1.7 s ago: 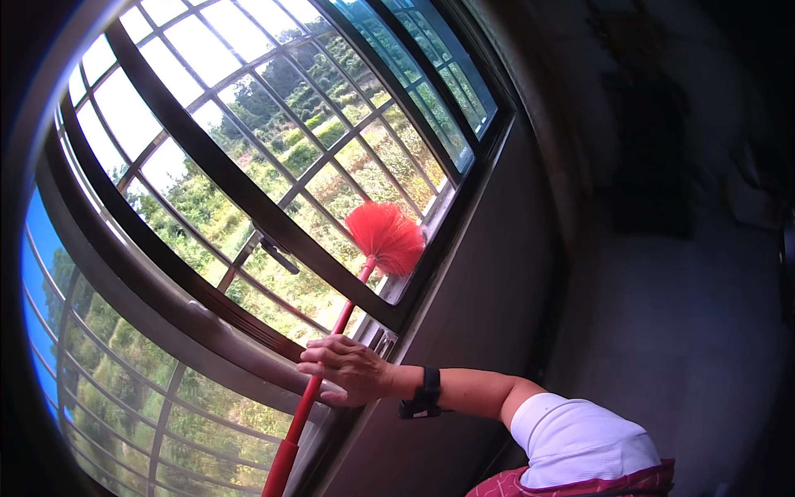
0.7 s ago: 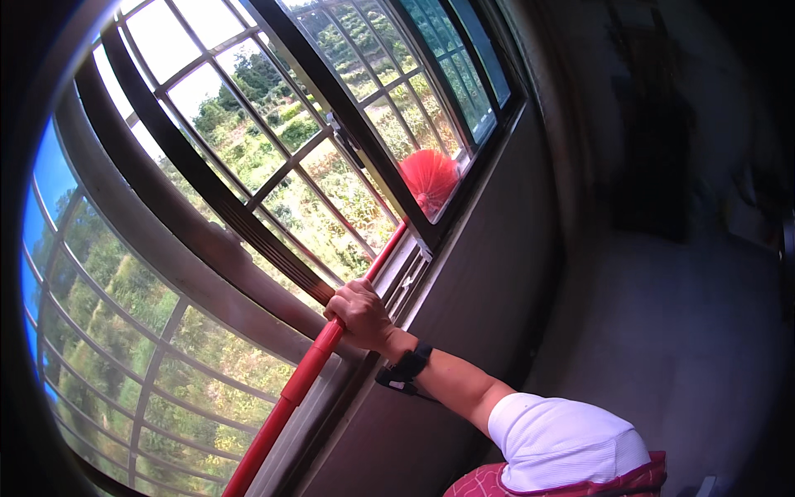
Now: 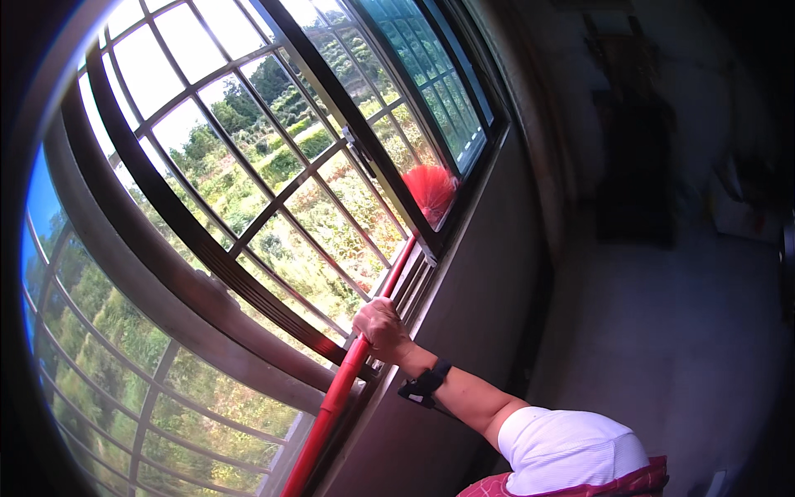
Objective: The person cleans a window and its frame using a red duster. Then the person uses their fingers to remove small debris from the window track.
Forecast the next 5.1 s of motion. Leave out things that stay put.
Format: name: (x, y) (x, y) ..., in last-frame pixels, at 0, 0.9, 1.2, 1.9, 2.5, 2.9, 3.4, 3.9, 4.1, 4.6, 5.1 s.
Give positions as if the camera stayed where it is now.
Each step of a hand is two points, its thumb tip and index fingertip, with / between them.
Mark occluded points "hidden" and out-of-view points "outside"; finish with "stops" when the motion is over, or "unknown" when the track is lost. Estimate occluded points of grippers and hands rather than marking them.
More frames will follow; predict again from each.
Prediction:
red long-handled duster: (358, 354) (400, 337) (386, 333) (349, 341) (346, 318) (330, 311) (317, 302) (277, 326) (292, 306) (272, 330) (279, 321)
dark sliding window sash with latch: (391, 99) (408, 86) (418, 88) (390, 126) (412, 115) (418, 113) (419, 127) (424, 122) (423, 109) (428, 112) (426, 105)
left hand: outside outside outside outside (260, 485)/(260, 492) outside/(230, 494) (240, 473)/(229, 472) (151, 493)/(141, 488) (167, 460)/(155, 447) outside (180, 496)/(169, 492)
right hand: (365, 331)/(371, 329) (403, 202)/(428, 185) (404, 212)/(423, 200) (369, 269)/(390, 253) (379, 258)/(397, 241) (374, 262)/(391, 242) (373, 264)/(390, 246) (377, 263)/(394, 247) (375, 259)/(392, 242) (375, 265)/(392, 247) (380, 258)/(396, 241)

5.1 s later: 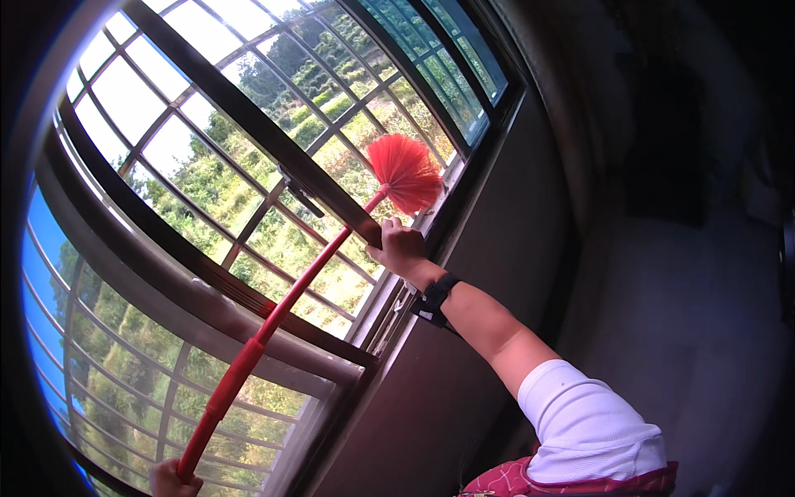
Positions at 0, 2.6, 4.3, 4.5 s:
red long-handled duster: (276, 318) outside (663, 126) (657, 107)
dark sliding window sash with latch: (366, 99) (396, 111) stops
right hand: (371, 248)/(387, 230) (499, 472)/(501, 468) (661, 164)/(666, 170) (656, 137)/(661, 141)

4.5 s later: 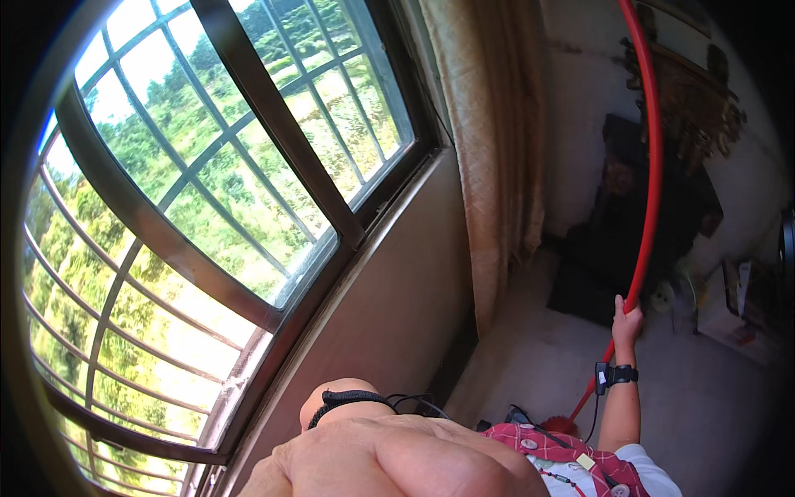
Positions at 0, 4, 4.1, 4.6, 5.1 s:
dark sliding window sash with latch: (137, 230) (144, 322) (150, 309) (165, 305) (194, 255)
right hand: (620, 297)/(624, 300) (362, 155)/(366, 134) (359, 161)/(359, 141) (368, 157)/(356, 150) (411, 144)/(407, 140)

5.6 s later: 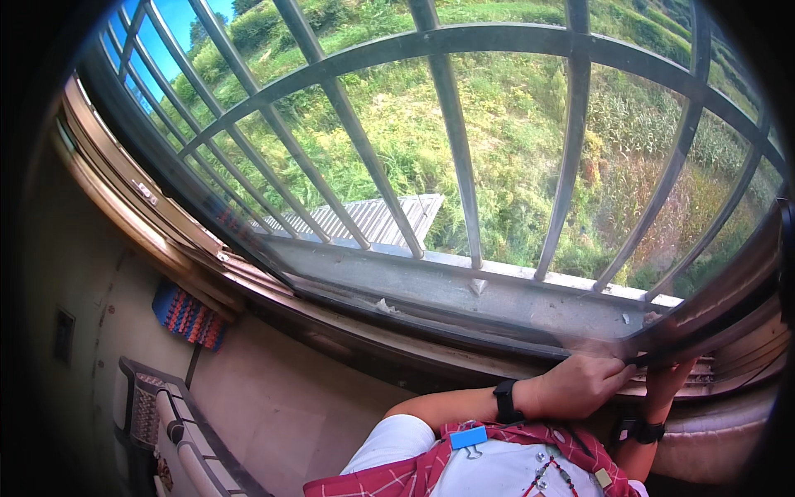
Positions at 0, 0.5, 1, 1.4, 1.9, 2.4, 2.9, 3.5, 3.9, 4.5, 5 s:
dark sliding window sash with latch: (435, 124) (288, 171) (245, 170) (311, 160) (512, 173) (597, 144) (613, 157) (587, 160) (591, 136) (585, 144) (582, 145)
blue-tinted sliding glass pane: (466, 137) (331, 160) (250, 168) (230, 186) (226, 198) (227, 202) (221, 215) stops
small whitish debris scrap: (385, 307) (385, 307) (385, 307) (385, 307) (385, 307) (385, 307) (385, 307) (380, 304) (376, 301) (379, 294) (422, 259)
left hand: (614, 386)/(631, 369) (535, 379)/(548, 350) (498, 373)/(506, 338) (545, 381)/(559, 350) (615, 398)/(637, 363) (627, 383)/(638, 363) (622, 388)/(631, 368) (628, 374)/(630, 366) (628, 369)/(628, 367) stops
right hand: (676, 349)/(672, 324) (557, 317)/(546, 307) (427, 277)/(452, 288) (410, 298)/(399, 289) (464, 309)/(438, 292) (449, 310)/(424, 288) (426, 292)/(401, 267) (400, 293)/(364, 287) (388, 299)/(379, 294) (391, 281)/(393, 278) (435, 250)/(444, 248)

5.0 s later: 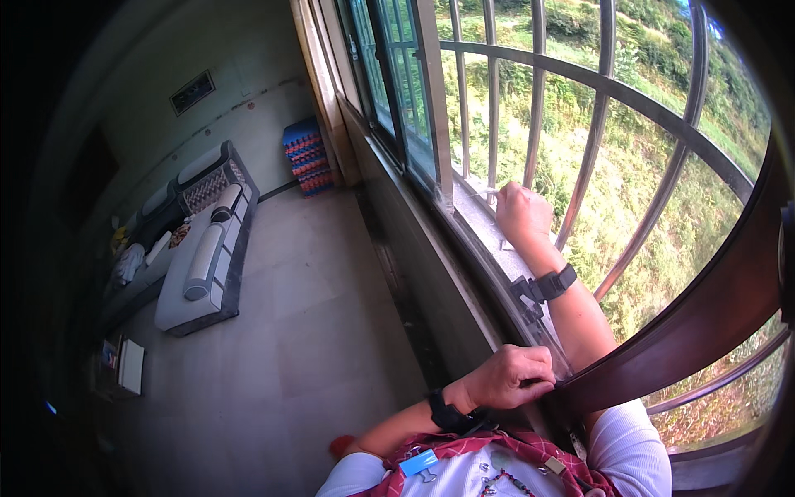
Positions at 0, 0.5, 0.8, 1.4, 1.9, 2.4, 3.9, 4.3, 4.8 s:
dark sliding window sash with latch: (571, 124) (534, 112) (530, 110) (516, 118) (516, 109) (484, 103) (455, 81) stops
small whitish debris scrap: (489, 193) (542, 212) hidden hidden hidden hidden hidden hidden hidden
left hand: (549, 386)/(549, 382) (548, 387)/(555, 381) (548, 388)/(554, 384) (543, 381)/(549, 377) (540, 382)/(548, 379) (528, 374)/(545, 371) (472, 301)/(481, 282) (453, 297)/(459, 293) (440, 291)/(445, 290)
right hand: (501, 195)/(508, 201) (548, 219)/(551, 217) (557, 234)/(559, 232) (553, 228)/(553, 232) (533, 234)/(530, 230) (613, 266)/(607, 261) (639, 456)/(648, 457) (646, 459)/(649, 459) (618, 447)/(616, 453)

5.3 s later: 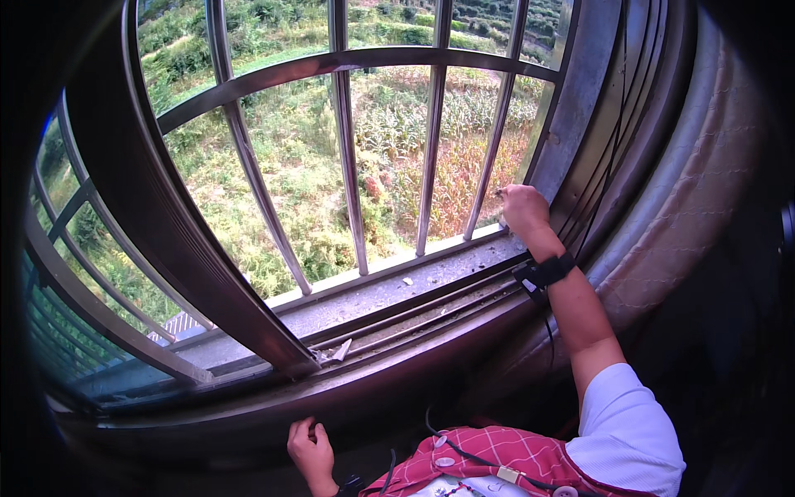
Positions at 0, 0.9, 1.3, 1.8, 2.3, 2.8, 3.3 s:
left hand: (319, 426)/(314, 420) (325, 454)/(321, 449) (326, 453)/(320, 448) (343, 430)/(334, 423) (357, 431)/(347, 425) (355, 455)/(347, 451) (362, 468)/(353, 464)
right hand: (512, 200)/(513, 201) (532, 221)/(533, 224) (472, 177)/(478, 179) (497, 239)/(500, 239) (497, 221)/(499, 219) (495, 213)/(498, 210) (480, 187)/(483, 184)

